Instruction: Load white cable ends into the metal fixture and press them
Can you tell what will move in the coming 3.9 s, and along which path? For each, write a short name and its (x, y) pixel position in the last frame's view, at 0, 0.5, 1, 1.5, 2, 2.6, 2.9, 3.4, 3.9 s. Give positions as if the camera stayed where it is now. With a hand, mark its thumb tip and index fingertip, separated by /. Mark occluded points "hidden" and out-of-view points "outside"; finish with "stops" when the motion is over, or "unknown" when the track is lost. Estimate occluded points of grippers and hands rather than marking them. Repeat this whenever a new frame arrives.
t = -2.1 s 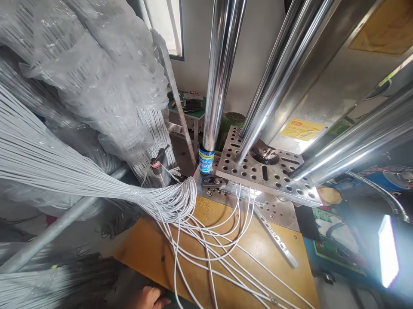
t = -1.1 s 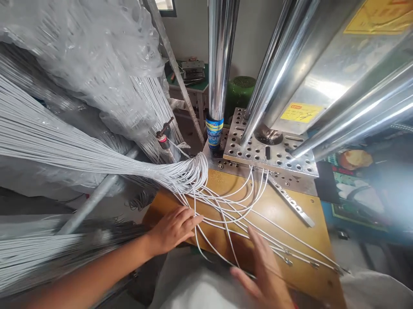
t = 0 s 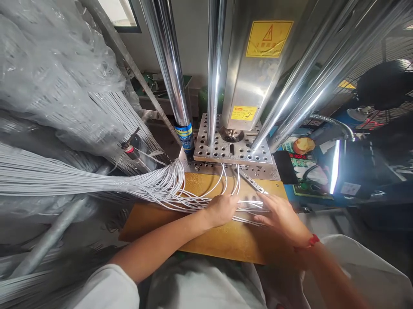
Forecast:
bunch of white cables: (242, 207) (242, 207) (238, 224) (232, 221) (234, 212) (236, 210) stops
left hand: (238, 204)/(236, 207) (235, 208)/(233, 209) (249, 230)/(244, 232) (245, 213)/(244, 223) (249, 202)/(248, 210) (250, 204)/(249, 207) (252, 205)/(250, 208) (246, 190)/(246, 193) (253, 198)/(253, 203)
right hand: (255, 216)/(256, 195) (254, 207)/(249, 209) (247, 208)/(248, 210) (251, 202)/(241, 193) (265, 201)/(267, 195) (261, 203)/(258, 195) stops

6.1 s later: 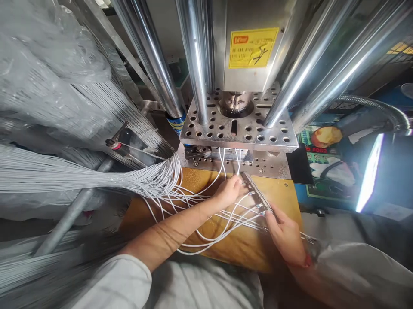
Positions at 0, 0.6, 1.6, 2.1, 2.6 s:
slotted metal fixture bar: (257, 194) (256, 194) (255, 209) stops
slotted metal fixture bar: (234, 154) (234, 154) hidden hidden (225, 151)
bunch of white cables: (237, 213) (236, 212) (228, 211) stops
bunch of white cables: (230, 165) (230, 165) (216, 154) (192, 149) (193, 158)
left hand: (241, 183)/(242, 187) (242, 187)/(242, 194) (228, 159)/(229, 161) (221, 153)/(224, 159) (222, 162)/(224, 172)

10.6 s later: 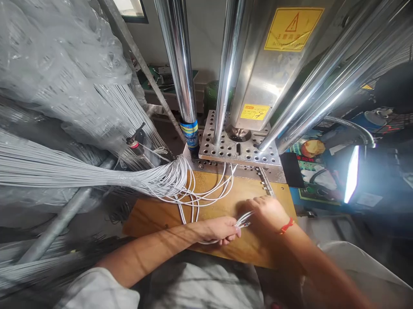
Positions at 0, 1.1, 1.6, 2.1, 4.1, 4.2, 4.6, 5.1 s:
slotted metal fixture bar: (265, 181) (264, 182) (257, 194) (257, 197) stops
bunch of white cables: (236, 226) (232, 207) (239, 215) (238, 216) (237, 213) stops
left hand: (243, 230)/(238, 236) (244, 204)/(245, 208) (254, 214)/(251, 218) (253, 214)/(252, 220) (252, 208)/(249, 213) (247, 198)/(246, 199) (242, 191)/(242, 198) (249, 201)/(248, 204)
right hand: (252, 206)/(250, 206) (269, 195)/(271, 197) (263, 214)/(261, 203) stops

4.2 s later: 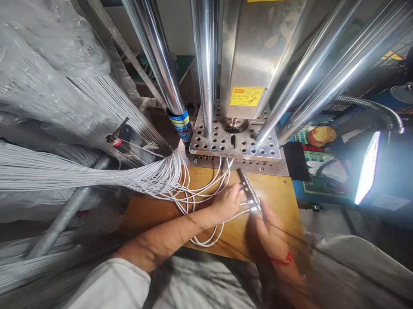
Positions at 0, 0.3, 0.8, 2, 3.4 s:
left hand: (243, 193)/(243, 194) (238, 187)/(238, 193) (246, 197)/(245, 200) (243, 195)/(241, 199) (234, 187)/(236, 193)

